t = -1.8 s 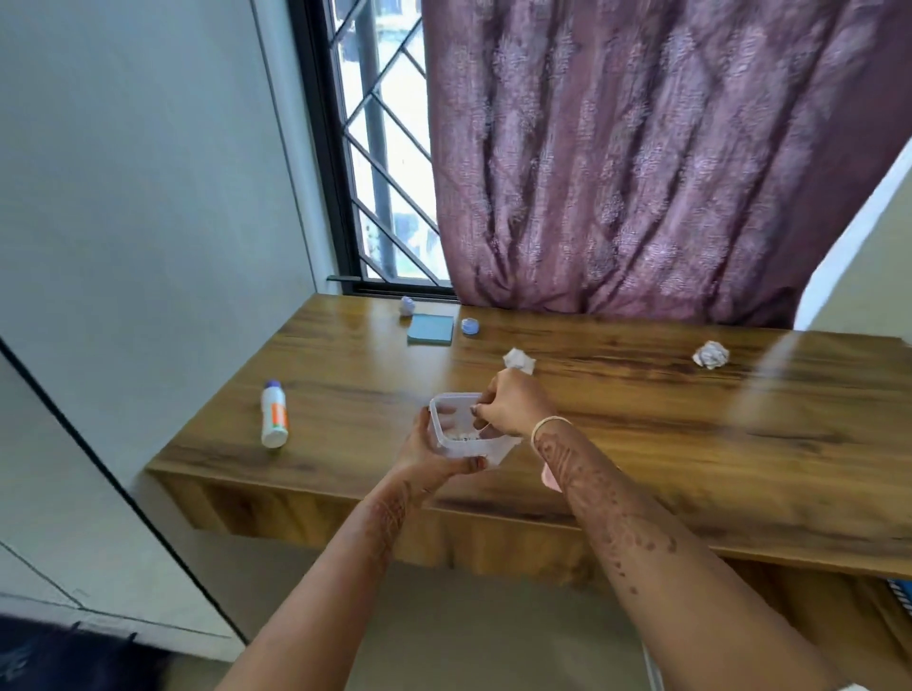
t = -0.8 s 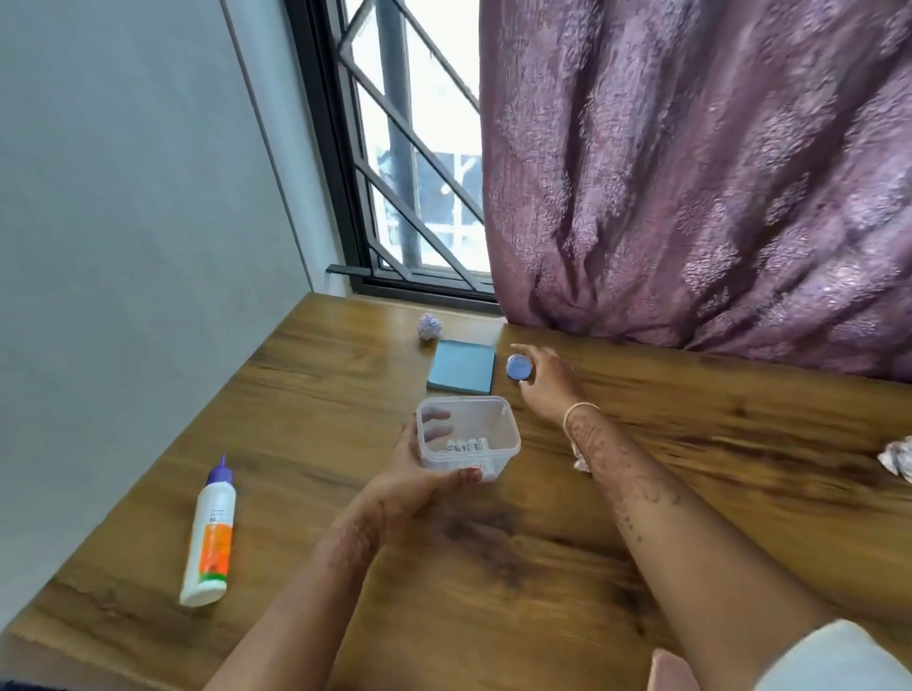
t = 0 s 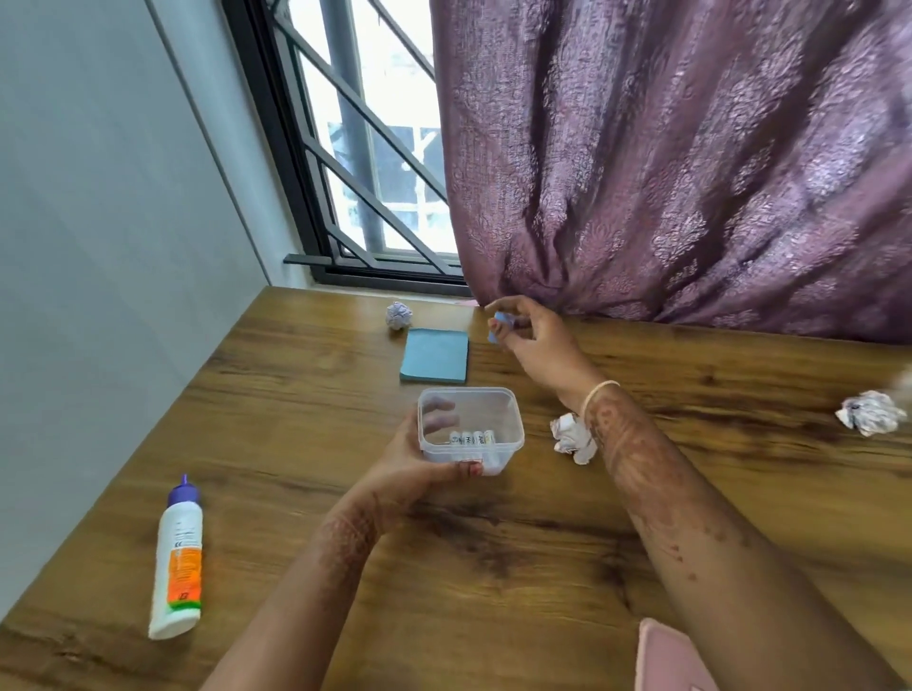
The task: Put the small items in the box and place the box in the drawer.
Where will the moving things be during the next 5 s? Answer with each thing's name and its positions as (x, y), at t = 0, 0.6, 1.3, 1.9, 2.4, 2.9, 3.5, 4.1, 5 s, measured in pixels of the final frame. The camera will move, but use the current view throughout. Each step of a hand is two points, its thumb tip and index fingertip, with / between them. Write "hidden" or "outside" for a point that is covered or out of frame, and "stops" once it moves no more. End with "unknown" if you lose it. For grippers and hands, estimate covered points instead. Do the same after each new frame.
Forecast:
clear plastic box: (470, 429) (457, 610) outside outside outside outside outside outside outside
pink box lid: (671, 661) (671, 661) (671, 661) (685, 674) (615, 664) outside outside outside outside
small round blue item: (502, 325) (467, 502) outside outside outside hidden hidden hidden hidden
left hand: (481, 476)/(459, 409) (515, 567)/(504, 460) outside/(565, 586) outside/(553, 630) outside/(566, 598) outside/(551, 586) outside/(562, 611) outside/(590, 618) (732, 683)/(682, 671)
right hand: (489, 323)/(487, 312) (471, 499)/(469, 469) (659, 629)/(673, 645) outside/(701, 643) outside/(618, 602) outside/(586, 611) outside/(587, 610) (722, 683)/(633, 653) outside

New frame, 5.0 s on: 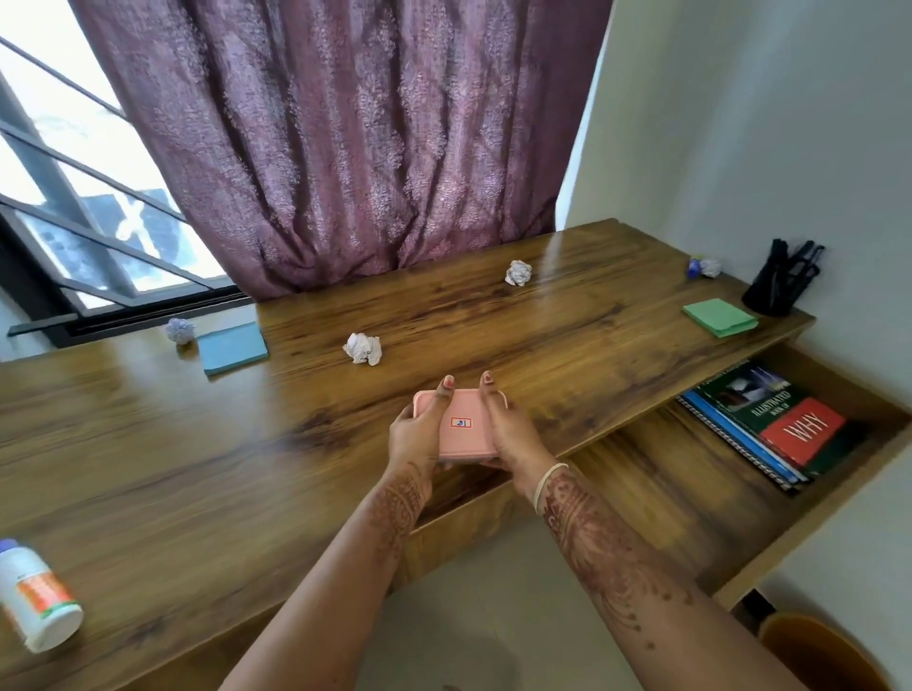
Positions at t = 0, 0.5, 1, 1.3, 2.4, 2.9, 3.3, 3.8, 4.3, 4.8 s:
clear plastic box: (462, 445) (660, 440) (888, 465) (887, 468) outside outside outside hidden hidden hidden
pink box lid: (460, 423) (645, 422) (842, 449) (848, 453) outside outside outside hidden hidden hidden
wooden drawer with books: (727, 477) (727, 477) (727, 477) (727, 477) (763, 482) (761, 471) (733, 450) (687, 419) stops
left hand: (455, 380)/(445, 403) (660, 460)/(614, 407) (800, 459)/(713, 441) (771, 453)/(727, 463) (852, 520)/(766, 452) (817, 506)/(777, 434) (746, 461)/(718, 398) (678, 417)/(656, 359) (669, 409)/(654, 359) (671, 407)/(655, 360)
right hand: (485, 374)/(470, 399) (652, 381)/(631, 410) (776, 400)/(762, 424) (780, 420)/(779, 444) (833, 465)/(869, 440) (808, 466)/(865, 453) (755, 425)/(808, 418) (689, 366)/(747, 384) (674, 365)/(714, 373) (681, 361)/(709, 373)

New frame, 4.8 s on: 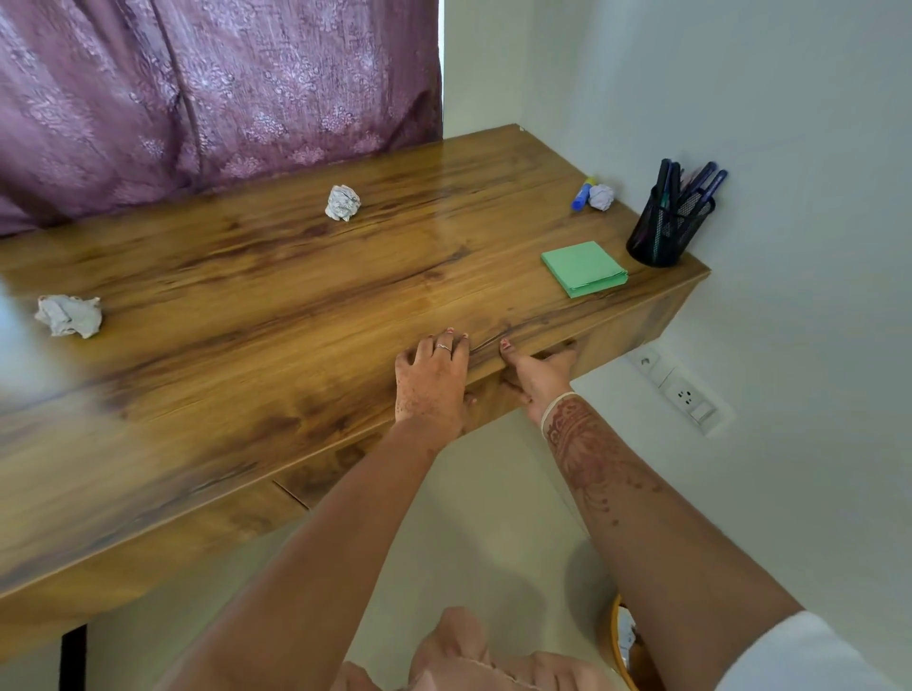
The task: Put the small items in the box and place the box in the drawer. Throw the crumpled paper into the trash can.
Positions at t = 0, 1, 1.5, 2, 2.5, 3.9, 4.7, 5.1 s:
wooden drawer with books: (492, 399) (537, 359) stops
crumpled white paper ball: (68, 315) (68, 315) (68, 315) (10, 307) (14, 301) (430, 391) outside outside
small crumpled paper ball: hidden outside outside outside outside (367, 365) (726, 626) (671, 644)
left hand: (474, 391)/(463, 330) (91, 452)/(49, 420) outside outside outside (357, 358)/(387, 373) (725, 628)/(742, 628) (674, 645)/(678, 641)
right hand: (486, 334)/(548, 341) (150, 390)/(160, 351) (36, 351)/(47, 282) outside outside (426, 351)/(415, 373) outside outside

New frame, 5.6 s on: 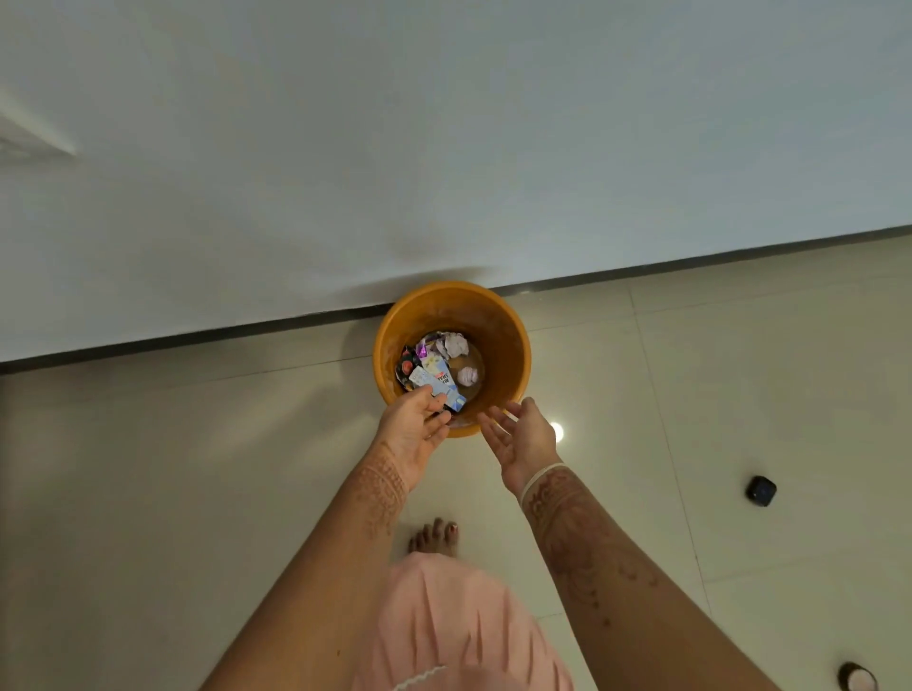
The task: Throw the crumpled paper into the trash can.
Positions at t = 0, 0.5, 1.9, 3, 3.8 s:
left hand: (435, 394)/(437, 390) (171, 416)/(210, 359) unknown
right hand: (522, 400)/(499, 406) (290, 356)/(263, 357) unknown

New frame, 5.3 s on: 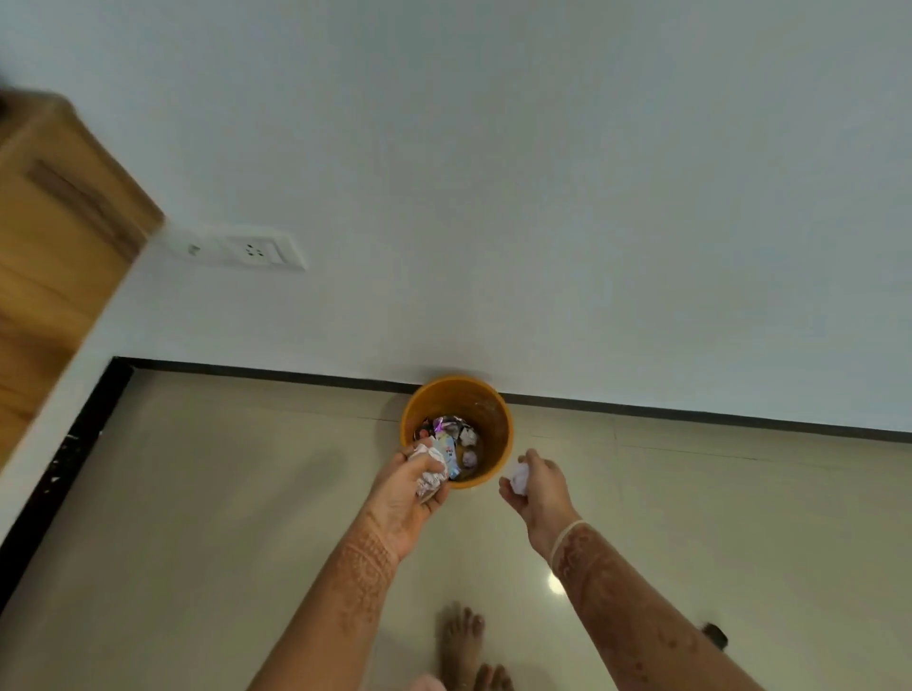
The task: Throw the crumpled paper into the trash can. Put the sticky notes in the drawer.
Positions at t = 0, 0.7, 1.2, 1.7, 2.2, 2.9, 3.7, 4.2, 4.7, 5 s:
crumpled printed paper ball: (429, 472) (462, 437) hidden hidden hidden hidden hidden hidden hidden hidden
small pale crumpled paper ball: (520, 479) (464, 427) hidden hidden hidden hidden hidden hidden hidden hidden
left hand: (442, 471)/(438, 449) (446, 442)/(453, 442) (302, 454)/(321, 436) outside unknown
right hand: (528, 453)/(514, 463) (497, 452)/(485, 449) (385, 422)/(366, 425) outside unknown

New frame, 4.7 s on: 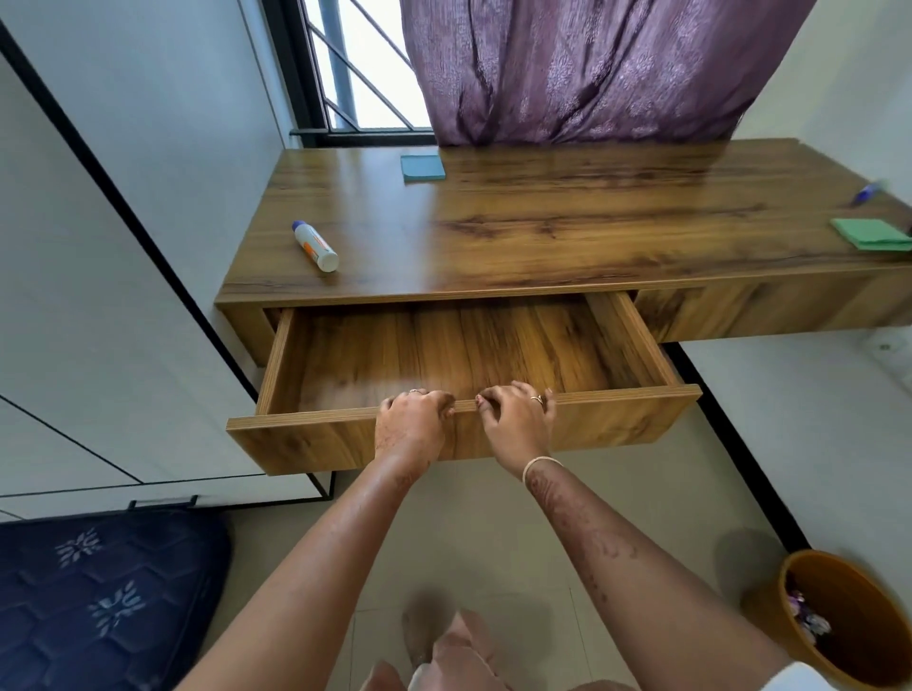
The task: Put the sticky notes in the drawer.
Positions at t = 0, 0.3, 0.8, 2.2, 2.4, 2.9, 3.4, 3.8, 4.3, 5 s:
blue sticky note pad: (423, 168) (423, 168) (423, 168) (428, 172) (436, 170) (476, 205) (566, 331) (586, 368) (610, 377) (611, 379)
left hand: (446, 399)/(453, 391) (443, 408)/(455, 389) (444, 268)/(438, 250) (418, 164)/(412, 174) (423, 171)/(417, 174) (466, 222)/(456, 217) (541, 341)/(534, 337) (556, 378)/(545, 368) (581, 396)/(580, 385) (617, 302)/(618, 289)
right hand: (481, 395)/(482, 396) (485, 393)/(481, 390) (470, 263)/(469, 253) (440, 168)/(453, 169) (451, 170)/(463, 166) (502, 210)/(502, 197) (597, 330)/(595, 326) (622, 365)/(611, 354) (672, 359)/(660, 339) (707, 325)/(699, 310)

